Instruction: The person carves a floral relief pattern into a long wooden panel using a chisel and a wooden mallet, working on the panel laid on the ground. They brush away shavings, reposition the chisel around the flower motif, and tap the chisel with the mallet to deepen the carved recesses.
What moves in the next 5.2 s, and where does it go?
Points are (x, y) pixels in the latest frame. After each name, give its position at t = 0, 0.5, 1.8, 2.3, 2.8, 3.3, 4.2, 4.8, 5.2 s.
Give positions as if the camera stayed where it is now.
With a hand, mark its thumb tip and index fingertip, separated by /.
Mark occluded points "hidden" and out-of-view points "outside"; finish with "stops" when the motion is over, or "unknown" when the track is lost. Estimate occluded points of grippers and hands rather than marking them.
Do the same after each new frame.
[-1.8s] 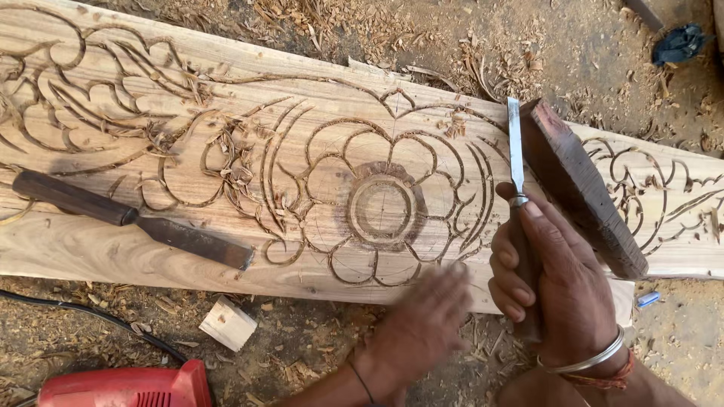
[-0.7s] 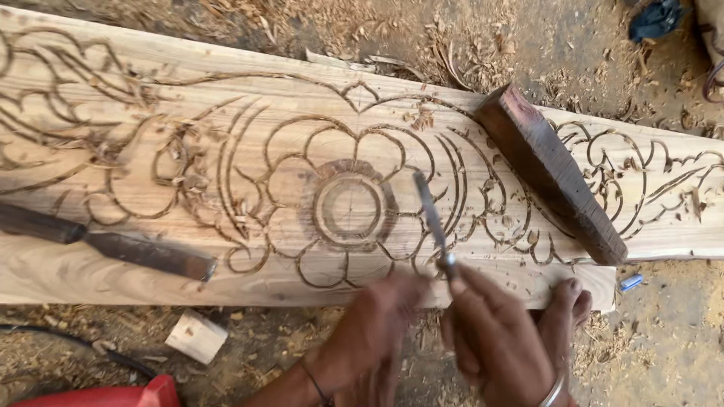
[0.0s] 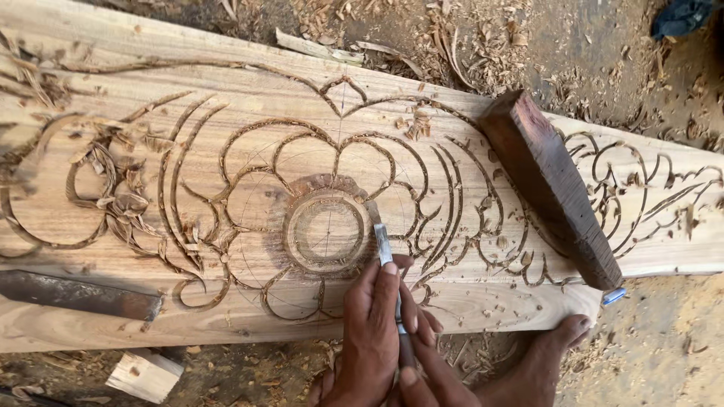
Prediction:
narrow steel chisel with wooden handle: (400, 322) (390, 323) (391, 313) (394, 314) (392, 311) (388, 318) (395, 308) (395, 301) (395, 291)
left hand: (387, 265)/(413, 263) (372, 254)/(400, 258) (363, 244)/(390, 257) (360, 240)/(387, 257) (363, 238)/(388, 254) (359, 247)/(389, 264) (364, 243)/(393, 258) (365, 239)/(391, 257) (365, 237)/(392, 252)
right hand: (411, 369)/(411, 331) (402, 364)/(406, 320) (411, 344)/(401, 330) (420, 333)/(409, 318) (413, 339)/(403, 309) (398, 355)/(399, 315) (404, 335)/(400, 301) (434, 315)/(409, 292) (404, 346)/(403, 316)

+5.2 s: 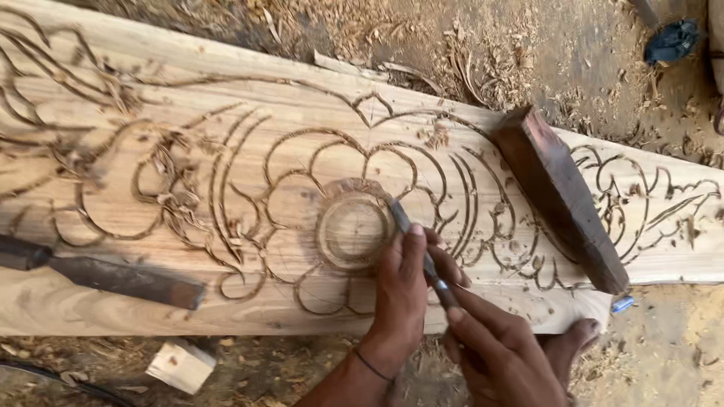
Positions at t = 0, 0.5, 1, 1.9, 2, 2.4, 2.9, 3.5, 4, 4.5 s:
narrow steel chisel with wooden handle: (441, 286) (447, 279) (448, 276) (453, 270) (447, 267) (461, 268) (458, 264) (443, 248) (457, 269) (451, 260)
left hand: (413, 229)/(438, 246) (413, 217)/(440, 236) (410, 211)/(439, 231) (412, 211)/(438, 231) (412, 211)/(438, 231) (419, 210)/(442, 230) (418, 210)/(442, 224) (409, 200)/(434, 217) (417, 209)/(443, 227) (410, 205)/(438, 223)
right hand: (451, 343)/(447, 313) (467, 325)/(452, 299) (467, 330)/(471, 297) (475, 299)/(464, 290) (471, 295)/(453, 281) (484, 295)/(470, 284) (482, 285)/(462, 273) (480, 282)/(463, 282) (485, 310)/(482, 272) (477, 312)/(470, 271)

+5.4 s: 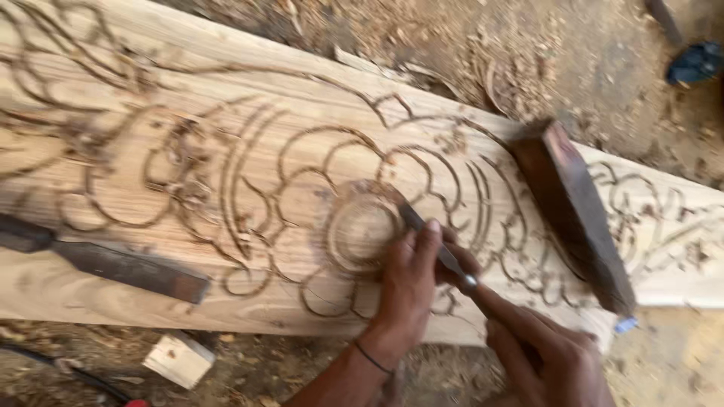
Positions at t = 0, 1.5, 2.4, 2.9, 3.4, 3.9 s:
narrow steel chisel with wooden handle: (468, 283) (464, 279) (475, 269) (468, 248) (468, 259) (476, 259)
right hand: (488, 324)/(480, 280) (482, 331)/(477, 286) (495, 304)/(484, 264) (504, 281)/(492, 248) (498, 303)/(487, 263) (499, 293)/(485, 257)

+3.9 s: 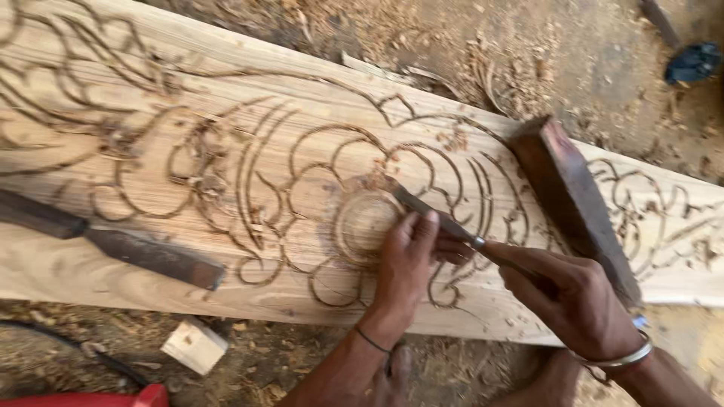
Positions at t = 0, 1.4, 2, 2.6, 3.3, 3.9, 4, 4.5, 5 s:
narrow steel chisel with wooden handle: (477, 243) (453, 291) (452, 291) (449, 275) (498, 253) (658, 288) outside (513, 244) (509, 185)
left hand: (430, 208)/(441, 217) (431, 243)/(445, 254) (431, 240)/(447, 254) (424, 228)/(443, 236) (465, 327)/(476, 294) (381, 260)/(367, 206) (379, 282)/(367, 234) (397, 267)/(389, 215) (424, 242)/(425, 183)
right hand: (501, 274)/(486, 239) (466, 339)/(466, 301) (455, 341)/(458, 299) (466, 321)/(462, 294) (525, 298)/(515, 262) (619, 321)/(606, 283) (604, 323)/(593, 285) (567, 291)/(536, 252) (563, 230)/(531, 196)

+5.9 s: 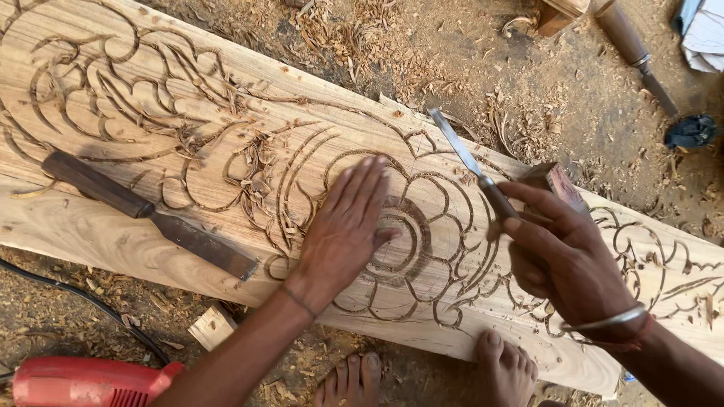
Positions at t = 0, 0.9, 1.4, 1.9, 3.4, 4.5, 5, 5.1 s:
narrow steel chisel with wooden handle: (485, 182) (509, 179) (434, 33) outside (523, 90) (488, 55) (523, 65) (525, 70)
dark wooden block mallet: (559, 190) (559, 190) (559, 190) (568, 219) (588, 110) (560, 59) (604, 141) (605, 143)
left hand: (400, 231)/(385, 170) (393, 260)/(391, 201) (466, 42)/(462, 29) outside/(531, 12) (547, 96)/(520, 114) (512, 58)/(489, 81) (551, 67)/(527, 89) (552, 76)/(526, 97)
right hand: (517, 228)/(499, 193) (575, 260)/(550, 199) (619, 134)/(598, 112) (451, 270)/(440, 245) (440, 263)/(438, 255) (442, 268)/(435, 255) (443, 263)/(443, 255) (442, 263)/(444, 255)

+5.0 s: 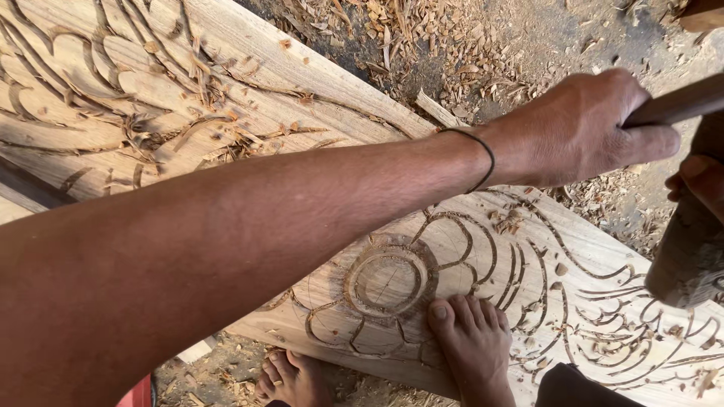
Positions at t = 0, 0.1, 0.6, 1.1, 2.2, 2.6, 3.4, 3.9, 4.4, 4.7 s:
narrow steel chisel with wooden handle: (633, 116) (633, 122) (619, 123) (606, 116) (537, 48) (517, 42) (487, 46) (474, 59) (478, 143) (476, 168)
dark wooden block mallet: (693, 226) (693, 230) (717, 164) (704, 90) (702, 6) (697, 1) outside (721, 9) (704, 29) outside
left hand: (677, 143)/(623, 148) (673, 153)/(616, 157) (655, 152)/(603, 151) (639, 142)/(591, 150) (585, 61)/(548, 92) (560, 44)/(530, 80) (529, 50)/(507, 90) (509, 63)/(493, 102) (537, 173)/(480, 198) (530, 195)/(485, 214)

